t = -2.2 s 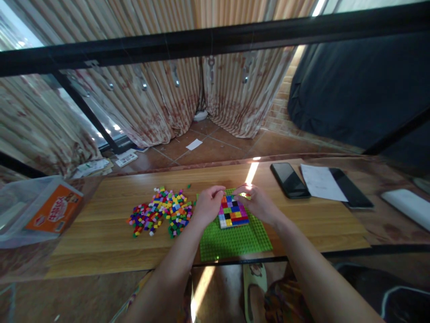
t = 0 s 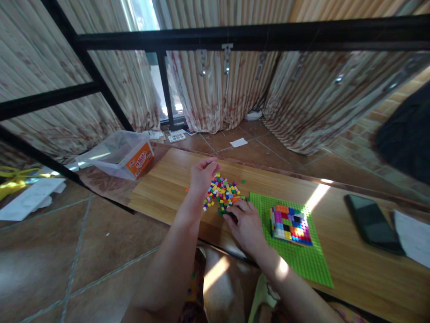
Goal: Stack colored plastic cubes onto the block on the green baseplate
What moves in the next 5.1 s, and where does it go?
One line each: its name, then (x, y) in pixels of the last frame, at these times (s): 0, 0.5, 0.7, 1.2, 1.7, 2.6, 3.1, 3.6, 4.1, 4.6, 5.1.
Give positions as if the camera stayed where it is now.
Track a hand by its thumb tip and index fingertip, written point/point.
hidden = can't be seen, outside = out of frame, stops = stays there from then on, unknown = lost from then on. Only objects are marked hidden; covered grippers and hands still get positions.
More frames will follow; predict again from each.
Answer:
lavender plastic cube: hidden hidden hidden hidden hidden hidden (253, 188) (257, 194) (248, 202) (272, 204) (322, 204)
left hand: (218, 162)/(218, 161) (217, 162)/(217, 161) (213, 159)/(213, 160) (213, 175)/(217, 174) (219, 181)/(221, 180) (225, 182)/(225, 183) (253, 192)/(253, 189) (256, 194)/(253, 187) (243, 194)/(245, 190) (229, 195)/(236, 195) (239, 188)/(241, 190)
right hand: (226, 215)/(226, 212) (230, 216)/(229, 209) (232, 215)/(231, 210) (232, 214)/(230, 210) (237, 212)/(234, 210) (239, 210)/(236, 209) (256, 194)/(252, 191) (259, 195)/(255, 199) (248, 206)/(243, 208) (276, 205)/(269, 199) (330, 207)/(324, 205)

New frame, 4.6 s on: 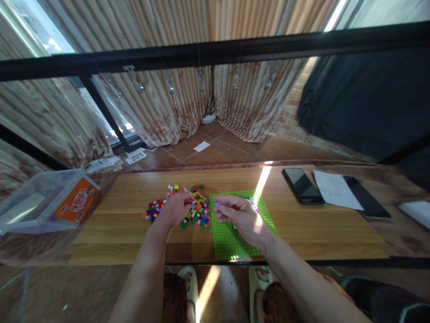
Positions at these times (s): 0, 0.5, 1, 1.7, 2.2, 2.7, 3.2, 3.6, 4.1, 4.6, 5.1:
lavender plastic cube: (217, 205) (258, 190) (257, 196) (253, 198) (254, 198) (251, 198) hidden hidden hidden hidden hidden
orange plastic cube: hidden hidden hidden hidden hidden hidden hidden hidden (231, 197) (256, 197) (258, 202)
left hand: (189, 206)/(197, 204) (196, 197)/(200, 197) (229, 196)/(232, 194) (251, 195)/(252, 201) (250, 197)/(253, 201) (250, 198)/(253, 201) (211, 197)/(216, 193) (199, 206)/(204, 206) (232, 203)/(233, 202) (230, 200)/(232, 201) (227, 198)/(229, 197)
right hand: (218, 206)/(215, 200) (262, 190)/(260, 189) (257, 196)/(257, 198) (254, 200)/(253, 198) (255, 197)/(254, 201) (253, 197)/(251, 202) (255, 188)/(252, 192) (254, 187)/(252, 189) (235, 207)/(233, 198) (253, 202)/(249, 197) (260, 205)/(255, 203)

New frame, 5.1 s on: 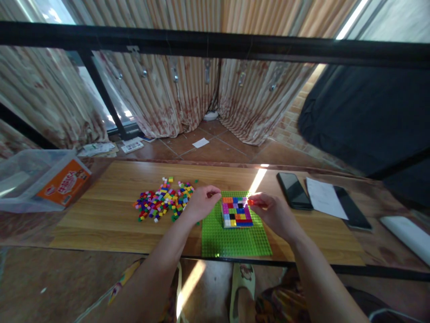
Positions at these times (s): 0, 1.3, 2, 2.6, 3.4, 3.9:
left hand: (220, 195)/(222, 195) (239, 202)/(242, 198) (241, 202)/(244, 199) (240, 202)/(242, 199) (182, 204)/(188, 203) (183, 205)/(189, 202)
right hand: (251, 205)/(247, 203) (244, 200)/(241, 199) (242, 200)/(241, 199) (242, 200)/(241, 202) (245, 186)/(244, 191) (243, 187)/(243, 192)

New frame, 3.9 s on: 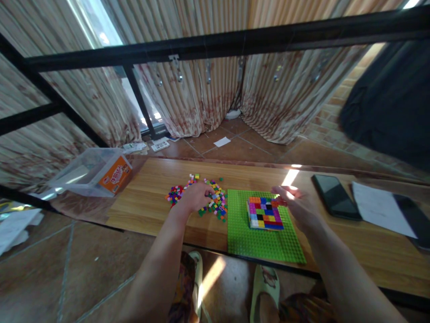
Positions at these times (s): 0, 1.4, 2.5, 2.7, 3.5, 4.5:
left hand: (209, 200)/(215, 198) (278, 204)/(274, 204) (270, 204)/(271, 202) (269, 204)/(270, 199) (267, 205)/(267, 190) (212, 195)/(217, 190)
right hand: (274, 187)/(271, 192) (284, 186)/(285, 197) (280, 189)/(281, 199) (275, 193)/(271, 197) (269, 198)/(266, 202) unknown

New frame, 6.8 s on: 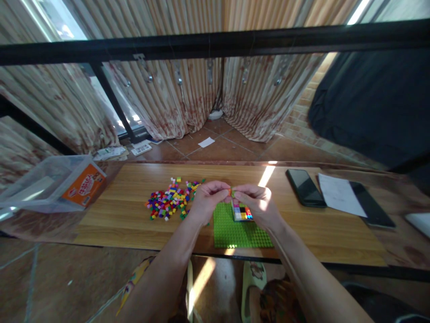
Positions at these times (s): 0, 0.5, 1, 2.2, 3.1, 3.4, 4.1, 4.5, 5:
orange plastic cube: (231, 192) (243, 189) (258, 194) hidden hidden hidden hidden hidden hidden
left hand: (232, 192)/(230, 190) (194, 194)/(199, 196) (192, 194)/(195, 196) (241, 196)/(244, 193) (217, 189)/(220, 187) (201, 218)/(206, 218) (196, 213)/(204, 213) (210, 213)/(211, 214) (213, 208)/(213, 210)
right hand: (235, 194)/(234, 191) (246, 191)/(241, 184) (256, 195)/(251, 192) (251, 195)/(249, 188) (255, 187)/(252, 186) (254, 186)/(252, 185) (252, 187)/(249, 187) stops

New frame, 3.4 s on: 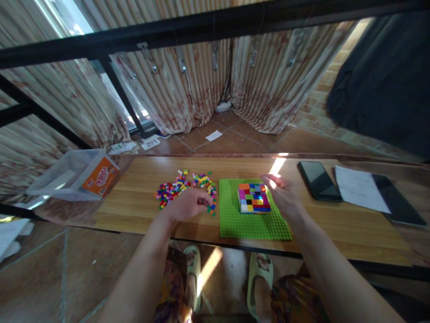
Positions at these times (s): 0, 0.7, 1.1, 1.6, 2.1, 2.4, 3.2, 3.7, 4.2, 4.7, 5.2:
dark purple plastic cube: hidden hidden hidden (221, 198) (245, 188) (247, 190) (248, 189) hidden hidden hidden hidden
purple plastic cube: hidden hidden hidden hidden hidden hidden hidden hidden hidden (216, 195) (241, 189)
left hand: (207, 209)/(212, 208) (202, 204)/(211, 204) (215, 204)/(217, 205) (219, 199)/(219, 201) (244, 187)/(244, 194) (236, 180)/(238, 183) (244, 186)/(247, 185) (228, 179)/(232, 176) (204, 202)/(210, 200) (217, 198)/(218, 199) (244, 189)/(244, 189)
right hand: (262, 177)/(260, 177) (259, 179)/(256, 179) (258, 180)/(255, 180) (257, 179)/(253, 178) (250, 189)/(242, 187) (252, 189)/(248, 189) (250, 188)/(249, 188) (254, 184)/(253, 184) (255, 181)/(254, 180) (255, 180)/(254, 179) (245, 192)/(241, 189)

